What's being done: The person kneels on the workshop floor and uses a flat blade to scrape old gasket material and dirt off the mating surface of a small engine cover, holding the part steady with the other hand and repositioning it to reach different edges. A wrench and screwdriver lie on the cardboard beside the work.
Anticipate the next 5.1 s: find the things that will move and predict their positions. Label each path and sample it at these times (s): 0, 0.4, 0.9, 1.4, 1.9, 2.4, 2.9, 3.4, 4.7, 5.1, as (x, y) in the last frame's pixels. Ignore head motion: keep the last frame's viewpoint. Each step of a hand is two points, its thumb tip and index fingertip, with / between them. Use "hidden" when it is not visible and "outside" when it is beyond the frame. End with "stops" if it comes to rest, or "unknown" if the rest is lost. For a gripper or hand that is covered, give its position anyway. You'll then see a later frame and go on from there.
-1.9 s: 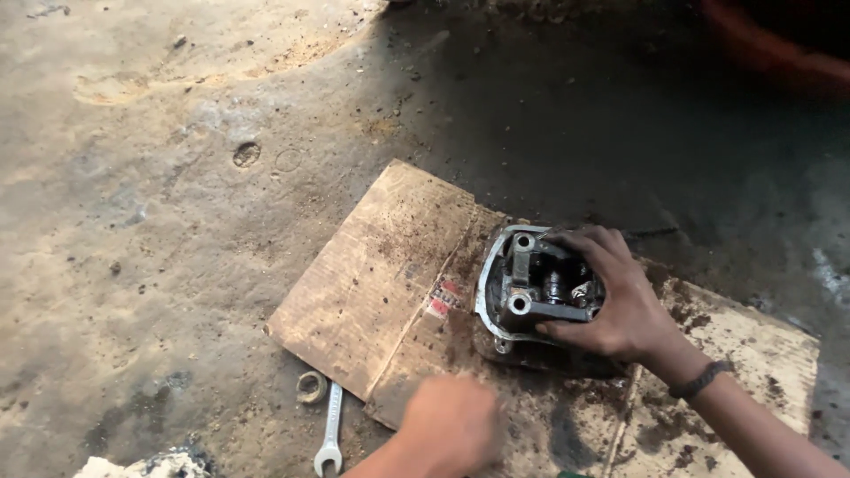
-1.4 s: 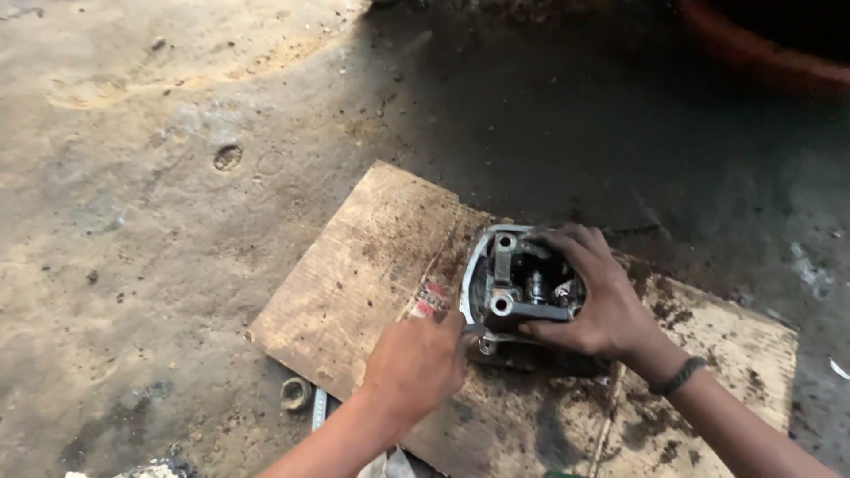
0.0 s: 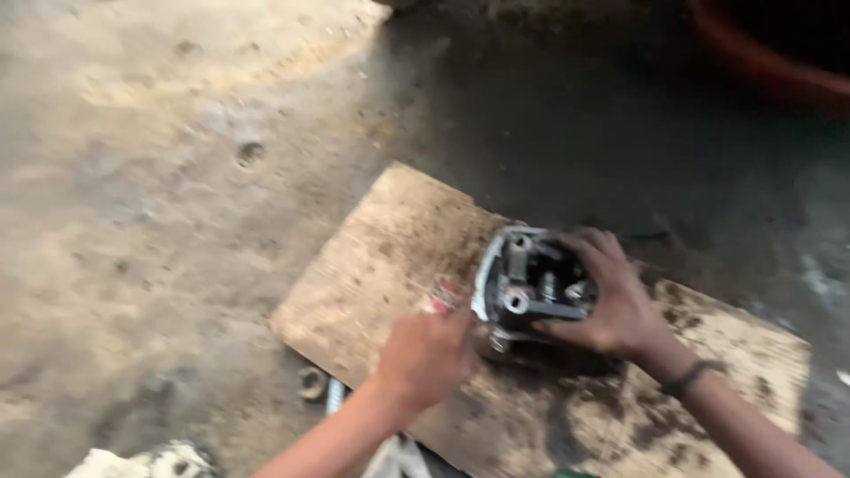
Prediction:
flat steel scraper blade: (471, 332) (476, 334) (482, 337) (481, 363) (494, 350) (495, 356) (485, 352) (486, 355) (477, 371) (480, 377)
left hand: (479, 336)/(474, 315) (460, 409)/(462, 385) (487, 336)/(468, 338) (488, 376)/(481, 371) (487, 370)/(487, 380) (503, 351)/(492, 368) (487, 361)/(479, 381) (492, 365)/(486, 385) (483, 375)/(487, 383) (486, 358)/(491, 375)

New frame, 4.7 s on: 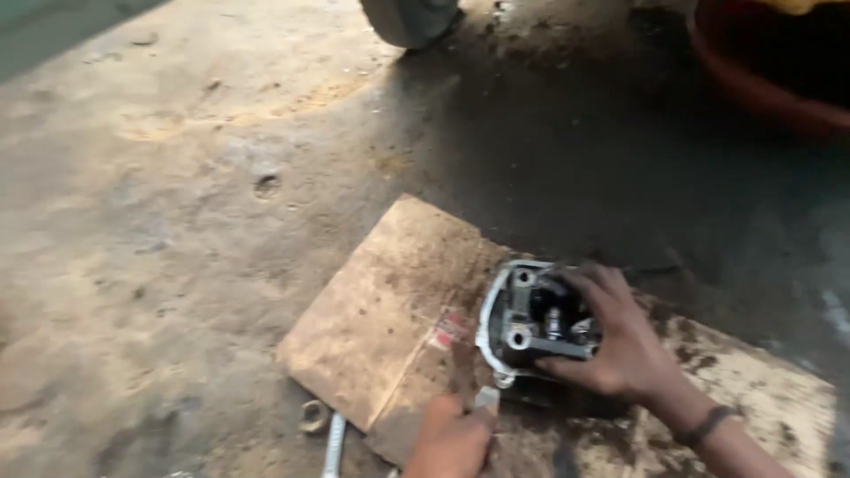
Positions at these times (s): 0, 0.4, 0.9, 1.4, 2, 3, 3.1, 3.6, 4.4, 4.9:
dark metal engine cover (cylinder head): (551, 335) (548, 328) (556, 336) (552, 335) (559, 336) (554, 341) (555, 342) (563, 348) (561, 338) (559, 339)
flat steel scraper blade: (483, 405) (486, 412) (493, 381) (489, 380) (478, 373) (485, 375) (489, 375) (476, 355) (479, 402) (486, 392)
left hand: (490, 409)/(494, 418) (492, 392)/(498, 410) (494, 364)/(501, 388) (494, 368)/(500, 387) (480, 367)/(484, 380) (492, 372)/(494, 393) (495, 373)/(493, 397) (470, 369)/(460, 366) (477, 416)/(462, 386) (490, 393)/(480, 407)
right hand: (549, 365)/(563, 273) (539, 357)/(565, 273) (536, 355)/(593, 286) (532, 356)/(587, 286) (540, 360)/(588, 289) (541, 367)/(587, 291) (543, 369)/(590, 293) (556, 386)/(582, 286) (545, 363)/(590, 287) (554, 369)/(589, 284)

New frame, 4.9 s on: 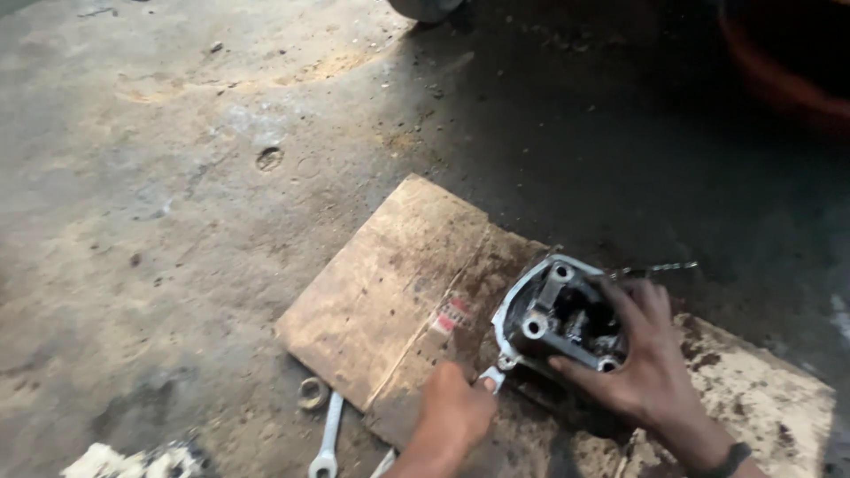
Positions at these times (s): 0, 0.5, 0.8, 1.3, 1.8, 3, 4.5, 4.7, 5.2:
dark metal engine cover (cylinder head): (568, 336) (571, 336) (573, 335) (577, 334) (590, 324) (586, 317) (574, 314) stops
flat steel scraper blade: (489, 382) (497, 377) (483, 388) (491, 362) hidden (493, 371) (467, 357) (464, 352) (478, 352)
left hand: (493, 384)/(483, 397) (485, 388)/(484, 385) (488, 387)/(465, 404) (468, 371)/(459, 361) (508, 400)/(502, 384) (492, 381)/(489, 374) (468, 359)/(450, 375) (468, 355)/(448, 374) (482, 366)/(473, 376)
right hand: (561, 367)/(604, 280) (568, 372)/(604, 284) (565, 370)/(606, 280) (570, 371)/(609, 278) (585, 361)/(598, 257) (589, 353)/(611, 245) (556, 347)/(600, 246) (551, 346)/(601, 246) (561, 351)/(597, 250)

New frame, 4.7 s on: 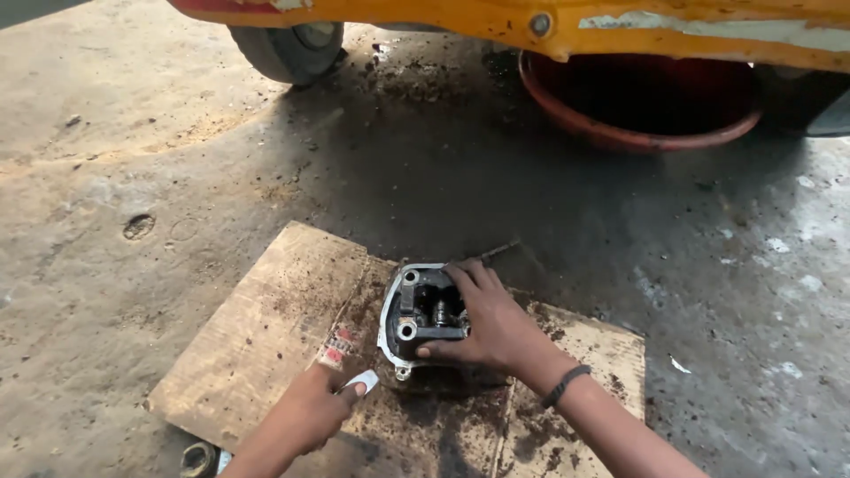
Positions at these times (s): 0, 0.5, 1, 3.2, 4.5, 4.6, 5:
flat steel scraper blade: (359, 385) (366, 379) (386, 399) hidden hidden (402, 373) (378, 379)
left hand: (362, 386)/(345, 411) (370, 390)/(363, 403) (388, 406)/(367, 423) unknown
right hand: (423, 357)/(454, 264) (431, 358)/(454, 268) (435, 356)/(457, 266) (429, 357)/(446, 270) (438, 349)/(466, 269) stops

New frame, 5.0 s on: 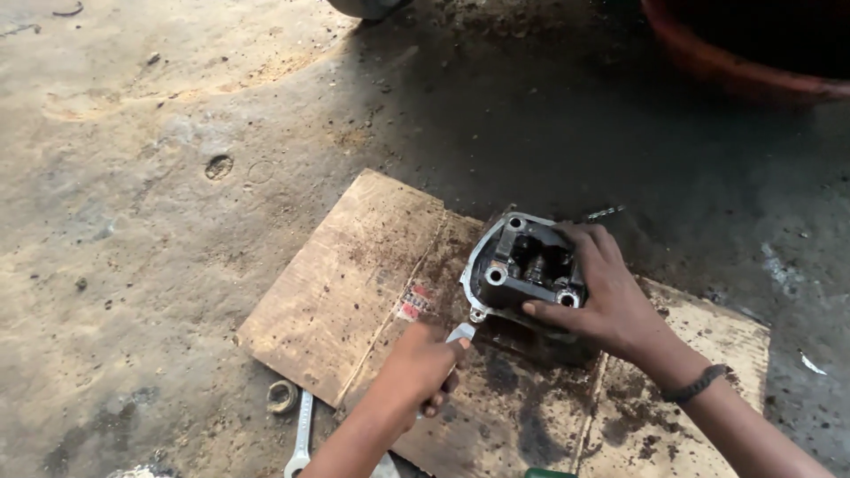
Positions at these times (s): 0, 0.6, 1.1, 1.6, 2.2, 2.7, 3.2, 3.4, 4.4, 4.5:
dark metal engine cover (cylinder head): (530, 284) (535, 284) (533, 284) (524, 288) (530, 303) (529, 294) (531, 304) (534, 301) (529, 311) (536, 292)
flat steel scraper blade: (458, 337) (465, 327) (450, 331) hidden hidden (519, 379) (516, 382) (522, 386) (451, 355) (455, 339)
left hand: (461, 346)/(455, 368) (443, 350)/(436, 341) (452, 338)/(424, 340) (449, 336)/(438, 336) (484, 423)/(490, 400) (505, 405)/(499, 380) (513, 395)/(509, 391) (514, 401)/(506, 402) (446, 357)/(438, 354) (449, 337)/(445, 346)
right hand: (528, 313)/(563, 227) (533, 315)/(567, 228) (535, 317)/(567, 233) (529, 320)/(559, 232) (561, 278)/(564, 244) (545, 318)/(573, 245) (550, 351)/(570, 251) (550, 353)/(578, 256) (524, 324)/(547, 230) (524, 295)/(548, 213)

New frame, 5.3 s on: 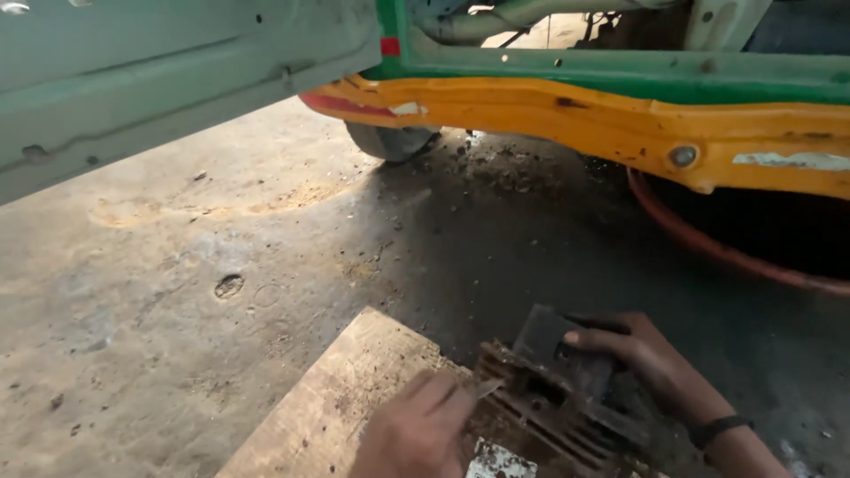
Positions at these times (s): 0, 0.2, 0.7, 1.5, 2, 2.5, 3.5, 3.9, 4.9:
dark metal engine cover (cylinder head): (560, 392) (556, 404) (574, 399) (566, 399) (577, 404) (587, 401) (697, 443) (676, 463) outside
flat steel scraper blade: (483, 390) (493, 374) (530, 436) (563, 434) (584, 432) (515, 412) (587, 449) outside outside
left hand: (462, 423)/(470, 401) (459, 397)/(475, 381) (519, 432)/(512, 416) (575, 449)/(567, 440) (562, 436)/(553, 428) (514, 401)/(517, 401) (581, 442)/(579, 435) outside (472, 471)/(461, 445)
right hand: (569, 332)/(578, 349) (573, 340)/(579, 341) (589, 349)/(590, 346) (591, 356)/(587, 351) (602, 348)/(587, 342) (626, 363)/(624, 353) (775, 357)/(756, 374) (706, 427)/(720, 394) outside/(747, 439)

